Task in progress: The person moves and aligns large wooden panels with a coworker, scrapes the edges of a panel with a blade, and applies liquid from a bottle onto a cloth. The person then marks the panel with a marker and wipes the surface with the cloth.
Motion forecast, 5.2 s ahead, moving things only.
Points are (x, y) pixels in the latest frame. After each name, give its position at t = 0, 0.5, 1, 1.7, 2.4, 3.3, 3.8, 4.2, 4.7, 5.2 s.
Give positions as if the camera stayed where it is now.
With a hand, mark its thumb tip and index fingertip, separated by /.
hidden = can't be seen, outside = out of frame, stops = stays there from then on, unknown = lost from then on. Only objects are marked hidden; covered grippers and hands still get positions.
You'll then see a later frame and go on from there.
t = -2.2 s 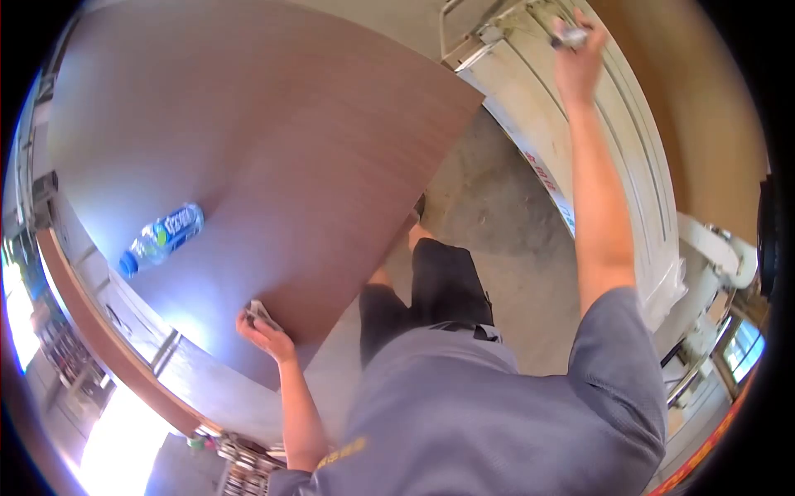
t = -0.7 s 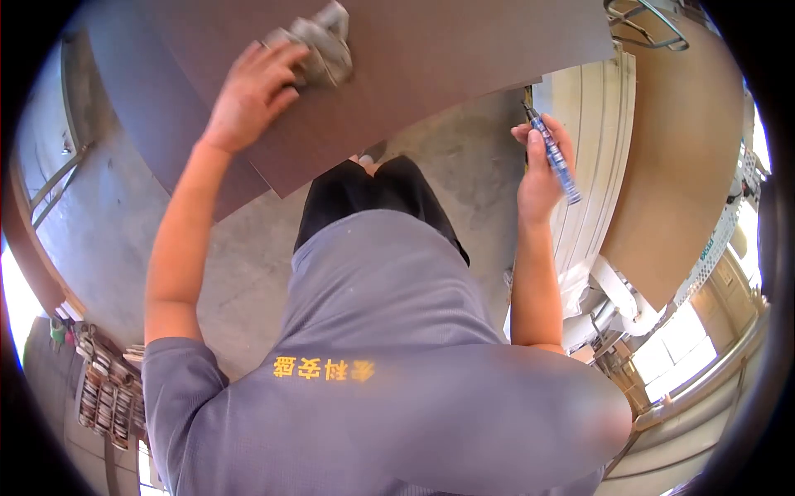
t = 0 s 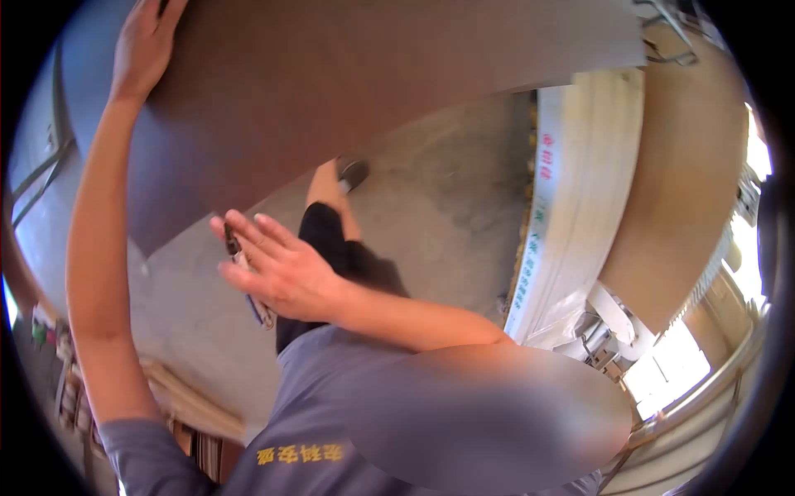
grey crumpled cloth: outside outside outside outside (180, 114) (581, 41) outside (606, 16) (599, 25) (606, 15)
blue and white marker pen: (246, 275) (593, 96) (530, 219) hidden (95, 110) (99, 116) stops
black marker cap: hidden hidden (183, 101) (46, 257) hidden hidden hidden hidden hidden hidden
left hand: outside outside (177, 121)/(164, 88) (39, 263)/(57, 262) (110, 146)/(107, 162) (277, 54)/(204, 45) (294, 41)/(220, 47) outside outside outside
right hand: (259, 272)/(239, 262) (587, 87)/(600, 72) (535, 238)/(504, 162) unknown

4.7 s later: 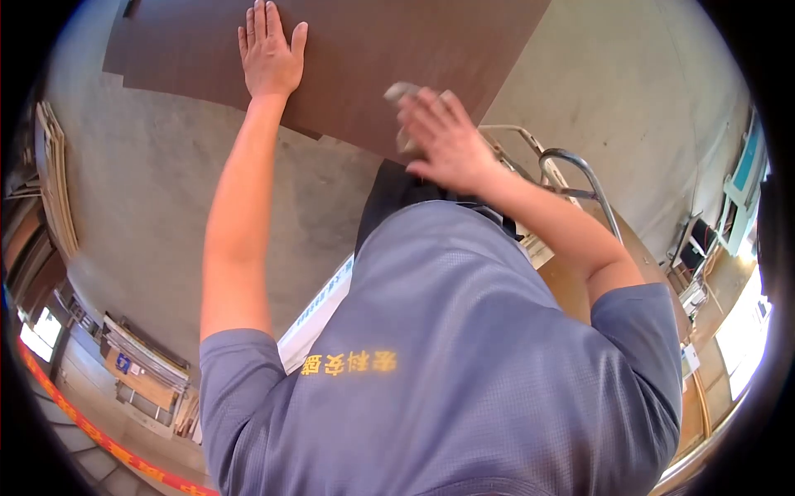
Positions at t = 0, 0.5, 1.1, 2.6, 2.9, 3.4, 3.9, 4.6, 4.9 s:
grey crumpled cloth: (405, 114) (425, 109) (478, 18) hidden hidden outside outside hidden outside
blue and white marker pen: (129, 6) (129, 6) (129, 6) outside (106, 23) outside hidden hidden hidden
left hand: (305, 23)/(272, 1) (297, 26)/(266, 5) (312, 36)/(266, 35) outside (121, 14)/(115, 17) outside unknown
right hand: (413, 161)/(406, 109) (447, 149)/(430, 104) (524, 43)/(494, 3) unknown

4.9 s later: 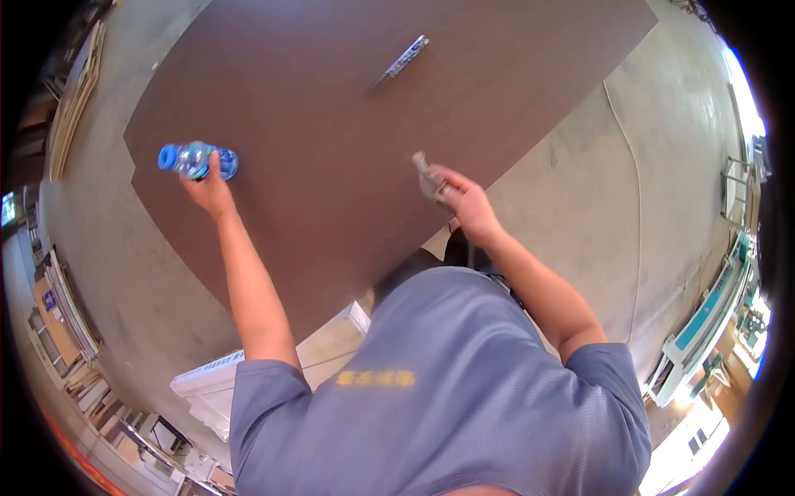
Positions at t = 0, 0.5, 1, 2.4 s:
grey crumpled cloth: (430, 179) (383, 118) (407, 110) (378, 196)
plastic bottle with blue label: (199, 161) (385, 179) (402, 162) (243, 119)
left hand: (216, 153)/(189, 154) (385, 204)/(366, 152) (383, 196)/(371, 162) (287, 162)/(255, 163)
right hand: (442, 192)/(427, 169) (425, 134)/(400, 112) (429, 110)/(406, 113) (401, 208)/(383, 181)

